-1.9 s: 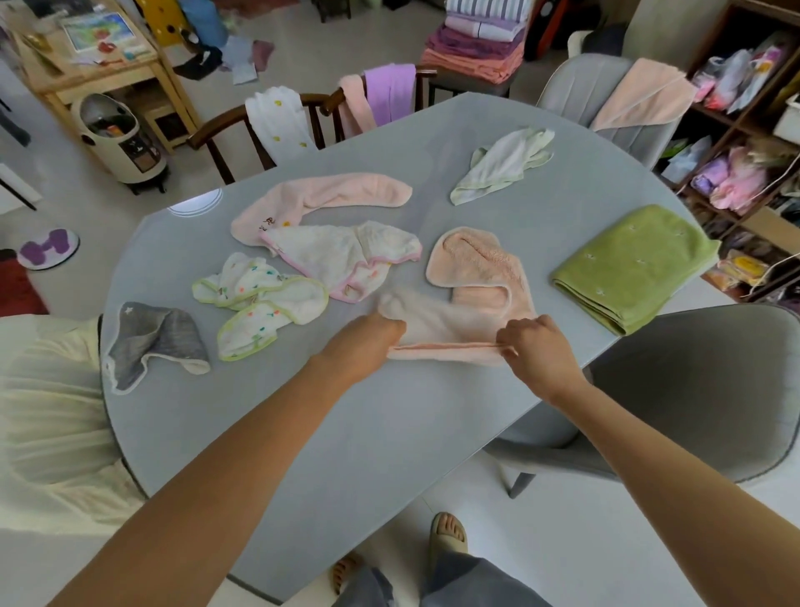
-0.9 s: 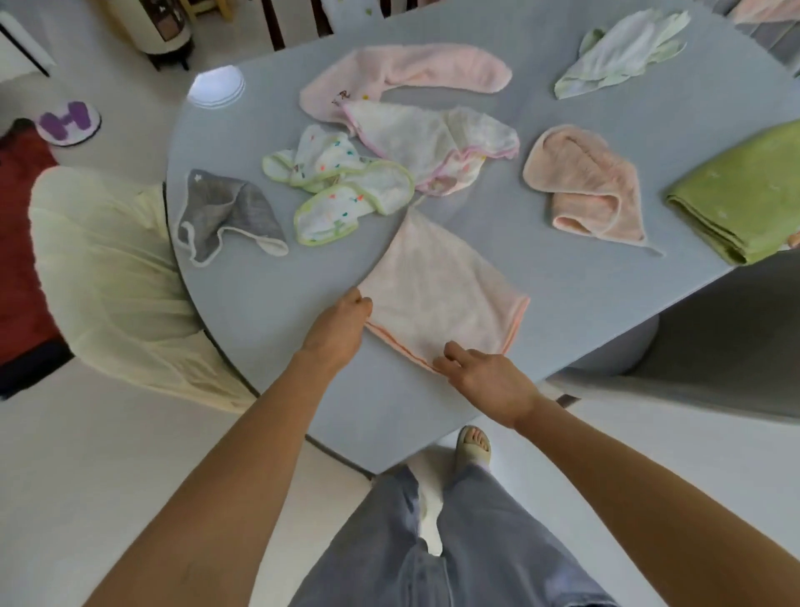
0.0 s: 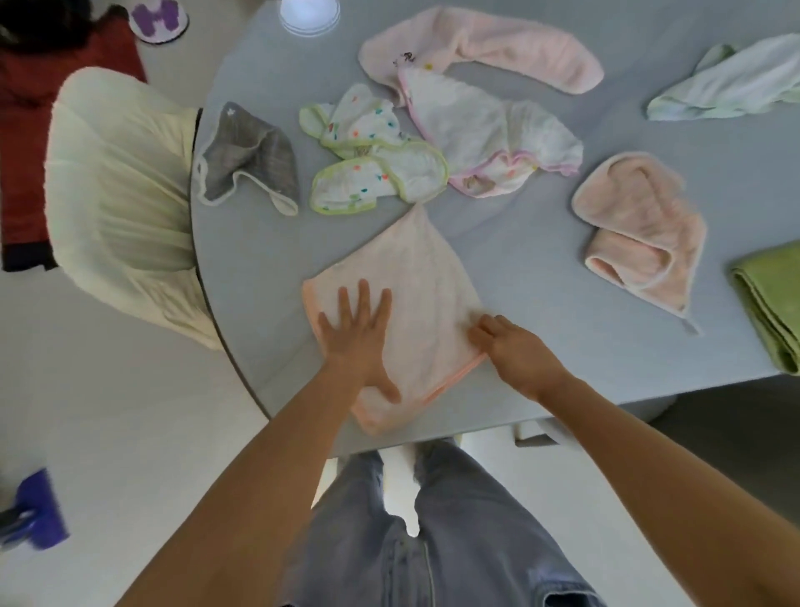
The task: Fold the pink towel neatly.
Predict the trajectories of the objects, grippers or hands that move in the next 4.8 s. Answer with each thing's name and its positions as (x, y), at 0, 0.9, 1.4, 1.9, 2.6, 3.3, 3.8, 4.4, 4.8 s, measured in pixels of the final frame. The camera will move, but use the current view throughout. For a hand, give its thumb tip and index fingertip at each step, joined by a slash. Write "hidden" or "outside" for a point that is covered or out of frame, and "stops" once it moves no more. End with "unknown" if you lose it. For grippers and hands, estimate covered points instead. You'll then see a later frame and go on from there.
pale pink towel with peach trim: (402, 313) (419, 321) (413, 318) (414, 313) (402, 312) (392, 318) (399, 322) (385, 340) (378, 349)
left hand: (401, 397)/(381, 288) (417, 338)/(373, 256) (418, 343)/(360, 262) (415, 326)/(367, 268) (360, 342)/(349, 303) (316, 348)/(348, 321) (315, 331)/(350, 306) (301, 346)/(308, 353) (333, 295)/(323, 301)
right hand: (501, 360)/(479, 340) (432, 233)/(444, 234) (446, 254)/(445, 234) (451, 285)/(458, 252) (407, 380)/(414, 338) (378, 412)/(376, 362) (400, 423)/(394, 410) (402, 429)/(392, 414) (438, 377)/(434, 388)

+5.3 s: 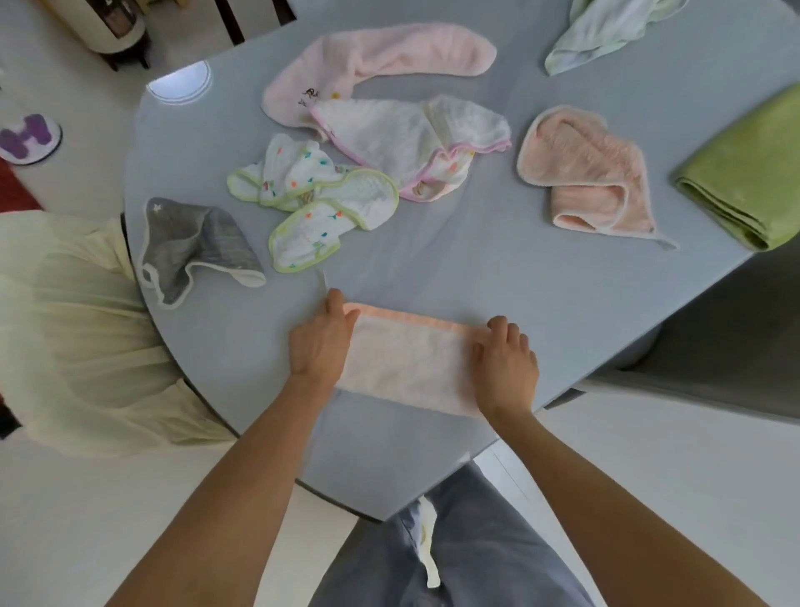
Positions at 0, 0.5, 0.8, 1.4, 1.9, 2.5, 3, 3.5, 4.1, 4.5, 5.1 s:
pale pink towel with peach trim: (410, 359) (405, 356) (412, 362) (416, 356) (598, 191) (680, 109) (674, 115) (683, 113) stops
peach towel with white trim: (589, 173) (589, 173) (589, 173) (589, 173) (589, 173) (589, 173) (589, 173) (596, 181) (563, 232) (517, 197) (506, 279)
left hand: (352, 308)/(332, 301) (396, 353)/(396, 313) (386, 345)/(345, 305) (364, 338)/(348, 332) (539, 191)/(530, 200) (653, 111)/(634, 116) (649, 169)/(647, 128) (566, 166)/(536, 181) (479, 194)/(485, 221) (441, 155)/(436, 163) (507, 354)/(496, 356)
right hand: (492, 350)/(491, 340) (406, 360)/(419, 324) (452, 364)/(483, 334) (474, 346)/(487, 343) (682, 149)/(681, 125) (761, 58)/(745, 33) (674, 126)/(677, 99) (615, 167)/(615, 157) (587, 183)/(572, 183) (559, 114)/(561, 109) (625, 273)/(590, 290)

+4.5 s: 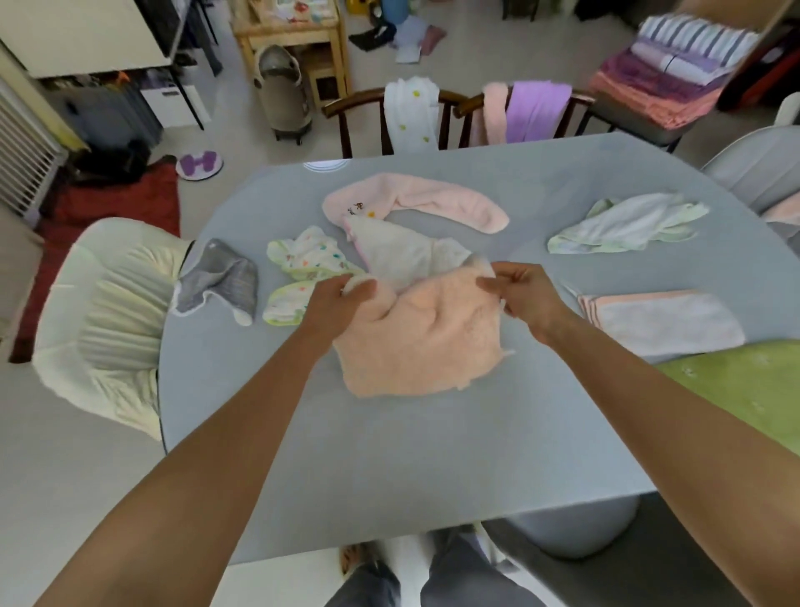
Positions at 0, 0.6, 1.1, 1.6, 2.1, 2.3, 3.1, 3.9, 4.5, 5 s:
peach towel with white trim: (420, 334) (411, 398) (417, 403) (408, 399) (403, 407) (400, 405) (388, 408) (385, 425) (396, 397) (399, 388)
left hand: (374, 282)/(372, 286) (379, 463)/(373, 460) (428, 361)/(425, 329) (365, 352)/(362, 338) (344, 339)/(346, 324) (345, 336)/(342, 329) (375, 514)/(380, 466) (341, 452)/(325, 460) (334, 382)/(329, 387) (345, 377)/(307, 373)
right hand: (478, 285)/(479, 282) (522, 440)/(492, 442) (443, 372)/(456, 345) (469, 375)/(473, 359) (483, 391)/(480, 375) (486, 388)/(484, 368) (489, 494)/(453, 442) (466, 450)/(458, 453) (462, 358)/(461, 364) (459, 352)/(467, 345)

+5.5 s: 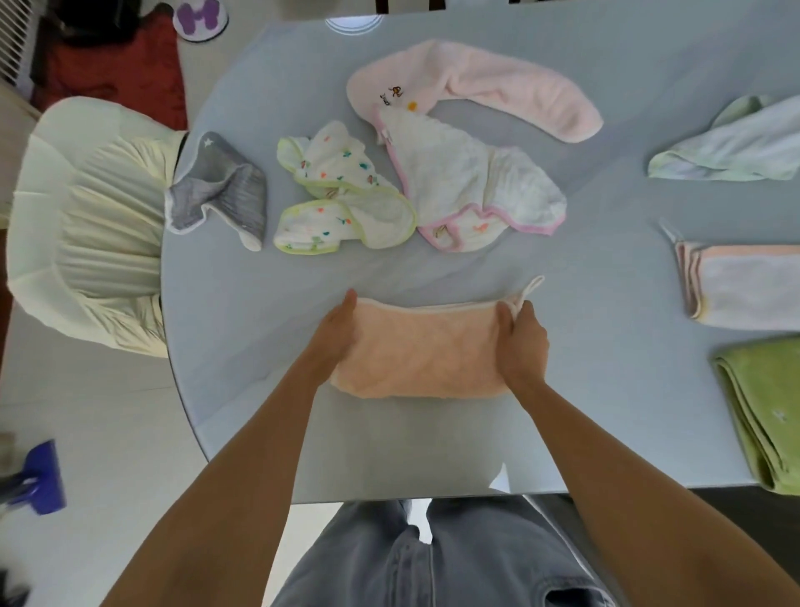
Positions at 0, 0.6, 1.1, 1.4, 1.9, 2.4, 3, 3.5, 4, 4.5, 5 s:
peach towel with white trim: (425, 349) (422, 347) (424, 342) (429, 344) (426, 345) (420, 349) (421, 359) (582, 321) outside outside outside
left hand: (354, 290)/(359, 299) (348, 313)/(336, 317) (336, 307)/(324, 306) (333, 312)/(324, 319) (404, 345)/(403, 315) (367, 338)/(340, 305) (358, 347)/(354, 340) (503, 297)/(504, 289) (732, 260)/(700, 265) (700, 265)/(677, 260) (725, 296)/(728, 260)
right hand: (505, 304)/(507, 320) (509, 319)/(511, 330) (529, 320)/(529, 316) (535, 322)/(537, 319) (418, 348)/(425, 315) (475, 352)/(505, 319) (502, 353)/(500, 355) (692, 298)/(681, 300) outside outside outside

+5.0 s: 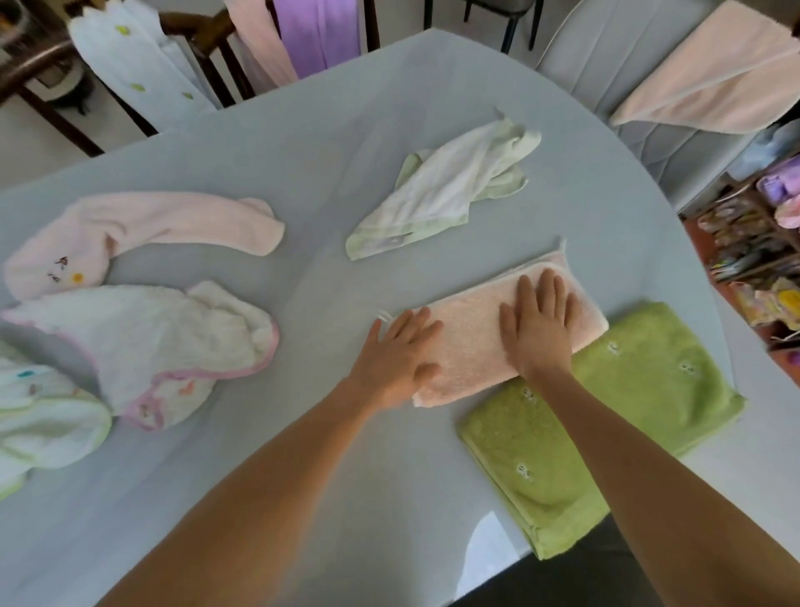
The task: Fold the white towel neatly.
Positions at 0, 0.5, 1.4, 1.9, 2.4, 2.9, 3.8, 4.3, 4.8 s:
white towel with pale green edges: (446, 186) (458, 179) (300, 322) (163, 570) outside outside outside outside (264, 547)
left hand: (438, 362)/(436, 319) (331, 275)/(330, 263) (234, 413)/(227, 414) outside outside outside outside outside outside
right hand: (507, 303)/(528, 278) (432, 211)/(416, 183) (254, 350)/(254, 337) outside outside outside outside outside (294, 530)/(315, 514)

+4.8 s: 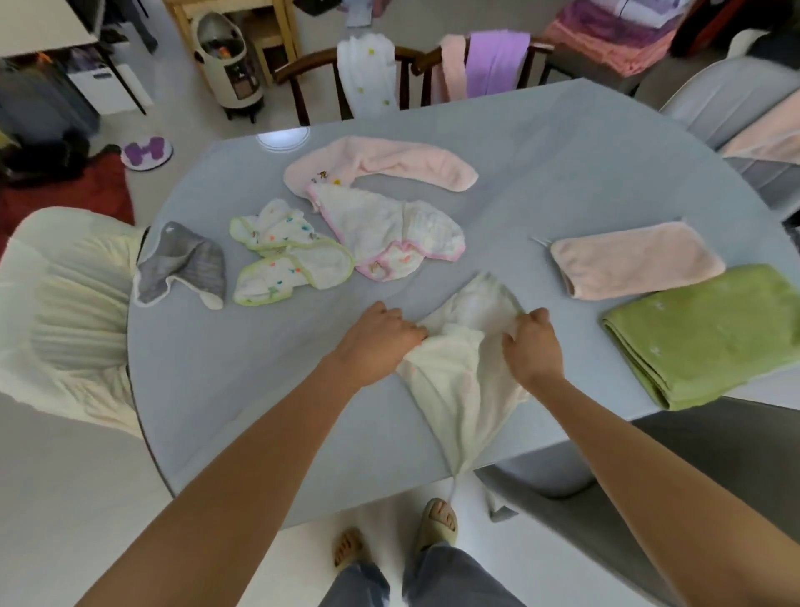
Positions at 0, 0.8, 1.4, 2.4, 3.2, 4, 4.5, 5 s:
white towel with pale green edges: (462, 363) (455, 373) (412, 390) (401, 358) (386, 354) (409, 350) stops
left hand: (386, 353)/(404, 348) (303, 393)/(326, 386) (323, 442)/(330, 375) (352, 429)/(340, 330) (423, 371)/(427, 298) (456, 371)/(464, 290) (443, 370)/(456, 284) (486, 394)/(497, 309)
right hand: (511, 332)/(519, 332) (371, 411)/(387, 371) (350, 406)/(362, 369) (409, 287)/(401, 279) (518, 358)/(522, 332) (511, 302)/(514, 277) (519, 274)/(519, 273) (557, 367)/(558, 371)

